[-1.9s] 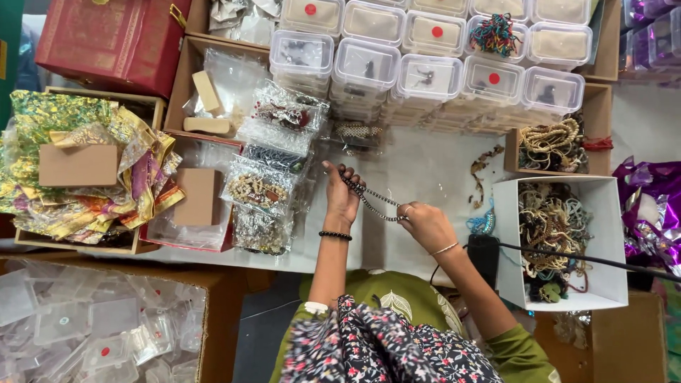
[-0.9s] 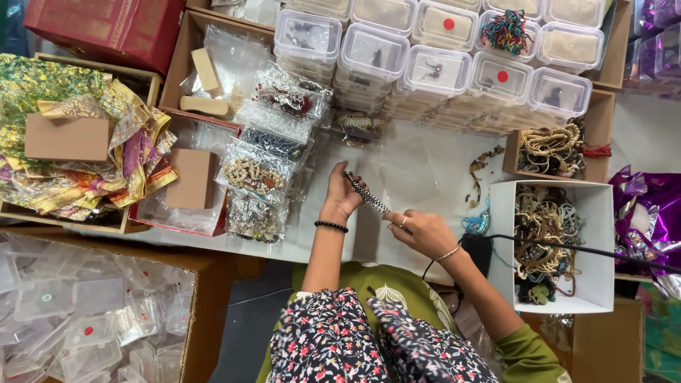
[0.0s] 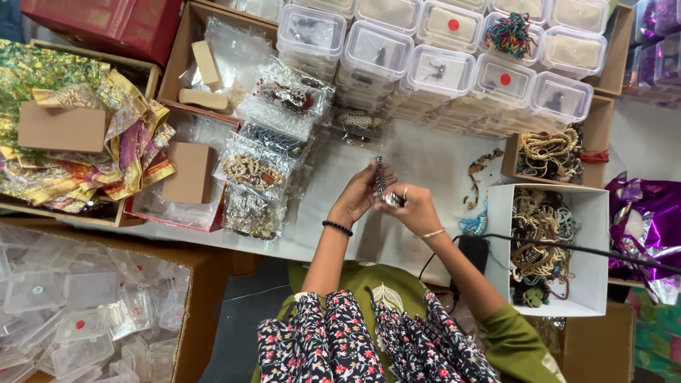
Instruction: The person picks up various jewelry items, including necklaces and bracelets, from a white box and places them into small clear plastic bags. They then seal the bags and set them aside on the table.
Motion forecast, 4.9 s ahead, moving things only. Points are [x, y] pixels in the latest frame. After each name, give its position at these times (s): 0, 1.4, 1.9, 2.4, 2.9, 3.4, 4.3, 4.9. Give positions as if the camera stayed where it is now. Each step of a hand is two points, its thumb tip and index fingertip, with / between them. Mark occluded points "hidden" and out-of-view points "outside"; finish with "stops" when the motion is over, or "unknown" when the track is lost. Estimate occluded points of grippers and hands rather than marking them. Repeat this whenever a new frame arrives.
dark silver bead necklace: [383, 187] [383, 193] [382, 193] [382, 199] [383, 204] [415, 214] [466, 230] [468, 232]
left hand: [372, 162]/[387, 167] [375, 171]/[397, 179] [359, 160]/[395, 176] [381, 173]/[396, 183] [382, 172]/[397, 186] [397, 189]/[409, 202] [406, 209]/[407, 200] [394, 199]/[397, 185]
right hand: [377, 210]/[384, 199] [394, 177]/[408, 165] [399, 184]/[400, 166] [392, 209]/[378, 203] [388, 201]/[383, 192] [413, 204]/[410, 189] [488, 221]/[477, 208] [489, 225]/[479, 213]

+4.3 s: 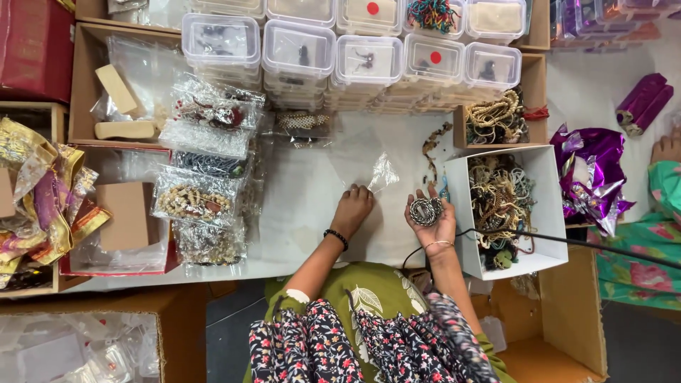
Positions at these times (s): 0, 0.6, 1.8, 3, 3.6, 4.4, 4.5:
dark silver bead necklace: [425, 211] [427, 212] [410, 218] [351, 195] [339, 192] [328, 190] [320, 186]
small clear plastic bag: [368, 173] [351, 175] [336, 177] [319, 181] [318, 180] [308, 180] [309, 183]
left hand: [364, 200]/[364, 192] [349, 194]/[349, 180] [347, 206]/[346, 195] [338, 188]/[335, 185] [333, 184]/[332, 183] [344, 215]/[343, 211] [336, 217]/[335, 221]
right hand: [443, 198]/[431, 186] [445, 201]/[434, 192] [425, 202]/[404, 195] [348, 206]/[348, 190] [345, 202]/[341, 192] [334, 200]/[322, 182] [337, 199]/[325, 185]

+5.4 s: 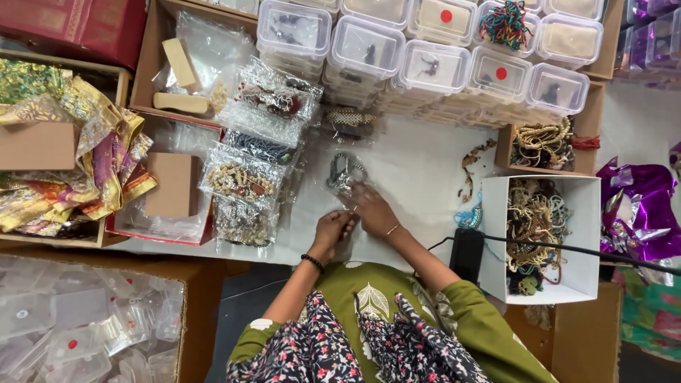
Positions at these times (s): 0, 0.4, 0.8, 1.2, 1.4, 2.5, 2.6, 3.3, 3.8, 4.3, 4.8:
dark silver bead necklace: [346, 172] [349, 181] [349, 183] [343, 180] [341, 179] [333, 171] [331, 173] stops
left hand: [350, 215]/[353, 219] [349, 223]/[349, 229] [347, 223]/[346, 227] [346, 224]/[346, 229] [346, 224]/[346, 229] [342, 225]/[343, 227] [339, 223]/[342, 224] [332, 215]/[334, 218] [337, 217]/[339, 221] [325, 221]/[329, 224] [324, 202]/[325, 209]
right hand: [367, 209]/[345, 190] [362, 220]/[343, 198] [369, 220]/[354, 210] [357, 218]/[339, 201] [353, 217]/[338, 196] [345, 217]/[338, 187] [350, 214]/[336, 190] [352, 211]/[330, 193] [362, 219]/[346, 191] [376, 228]/[362, 220] [361, 179]/[365, 178]

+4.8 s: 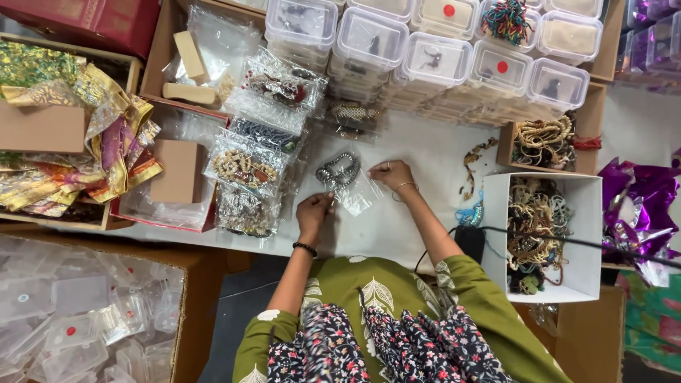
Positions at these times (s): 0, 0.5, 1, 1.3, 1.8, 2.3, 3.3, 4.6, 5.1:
dark silver bead necklace: [338, 170] [342, 170] [346, 169] [348, 170] [356, 177] [373, 203] [304, 170] [264, 134] [264, 134]
small clear plastic bag: [345, 182] [344, 175] [347, 172] [348, 172] [356, 177] [374, 203] [298, 166] [265, 130] [265, 130]
left hand: [330, 194]/[332, 202] [321, 204]/[318, 199] [333, 202]/[335, 196] [331, 191]/[328, 187] [348, 200]/[345, 186] [356, 194]/[355, 193] [279, 171]/[279, 162] [211, 79]/[210, 77] [239, 57]/[221, 40]
right hand: [368, 173]/[372, 172] [383, 179]/[377, 175] [379, 180]/[374, 174] [374, 171]/[378, 174] [375, 176]/[396, 175] [396, 177]/[400, 184] [331, 162]/[325, 160] [322, 131]/[324, 140] [394, 173]/[382, 188]

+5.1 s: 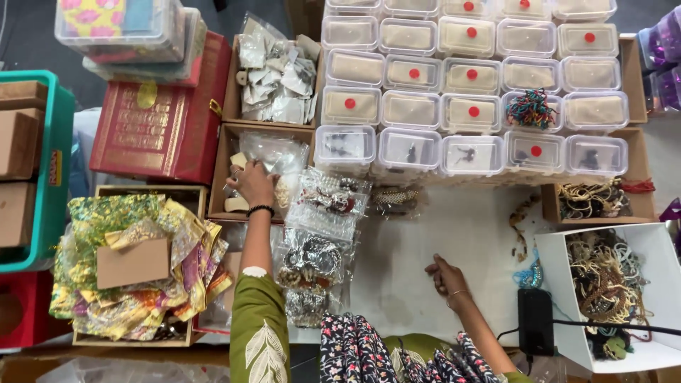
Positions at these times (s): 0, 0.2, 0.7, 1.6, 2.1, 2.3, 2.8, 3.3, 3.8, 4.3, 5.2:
small clear plastic bag: [266, 157] [264, 161] [209, 162] [424, 261] [410, 254] stops
white and black bead bracelet: hidden hidden hidden hidden hidden hidden hidden hidden [578, 248] outside [474, 254]
tangle of cream bead strands: [604, 287] [604, 287] [604, 287] [604, 287] [585, 284] [625, 312] [621, 305] stops
small beige block: [240, 162] [238, 164] [243, 184] stops
left hand: [275, 175]/[258, 165] [266, 171]/[260, 170] [211, 172]/[201, 176] [426, 293]/[422, 263] [430, 301]/[434, 277] [431, 302]/[436, 278] [432, 303]/[437, 278] [432, 304]/[437, 280] [432, 302]/[435, 279] [430, 302]/[433, 279] [456, 231]/[481, 220]
right hand: [437, 255]/[428, 271] [435, 255]/[426, 272] [434, 253]/[424, 270] [568, 266]/[562, 261] [589, 305]/[590, 284] [642, 311]/[641, 295] [563, 244]/[568, 241] [663, 247]/[655, 239] [594, 247]/[596, 248] outside [508, 254]/[504, 245]

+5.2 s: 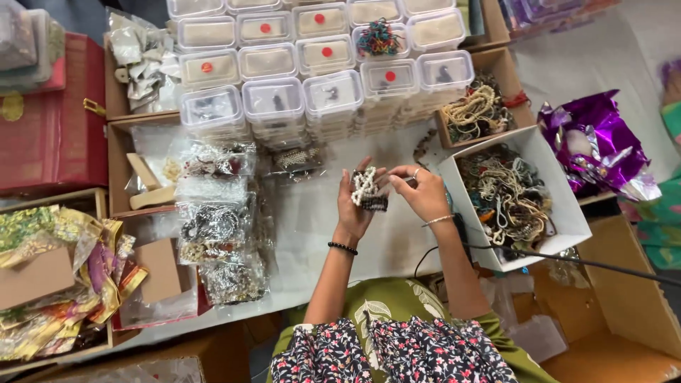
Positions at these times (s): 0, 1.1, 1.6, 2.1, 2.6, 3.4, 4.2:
white and black bead bracelet: [368, 189] [348, 182] [354, 206] [357, 202] [358, 186] [350, 199] [404, 224]
left hand: [344, 170]/[369, 157] [360, 180]/[342, 161] [349, 197]/[365, 176] [348, 186]/[377, 204] [364, 183]/[366, 199] [356, 190]/[352, 187] [354, 209]/[344, 199]
right hand: [390, 180]/[389, 174] [368, 201]/[367, 180] [364, 202]/[366, 199] [364, 177]/[357, 174] [367, 157]/[359, 153] [376, 217]/[372, 200] [410, 208]/[404, 208]

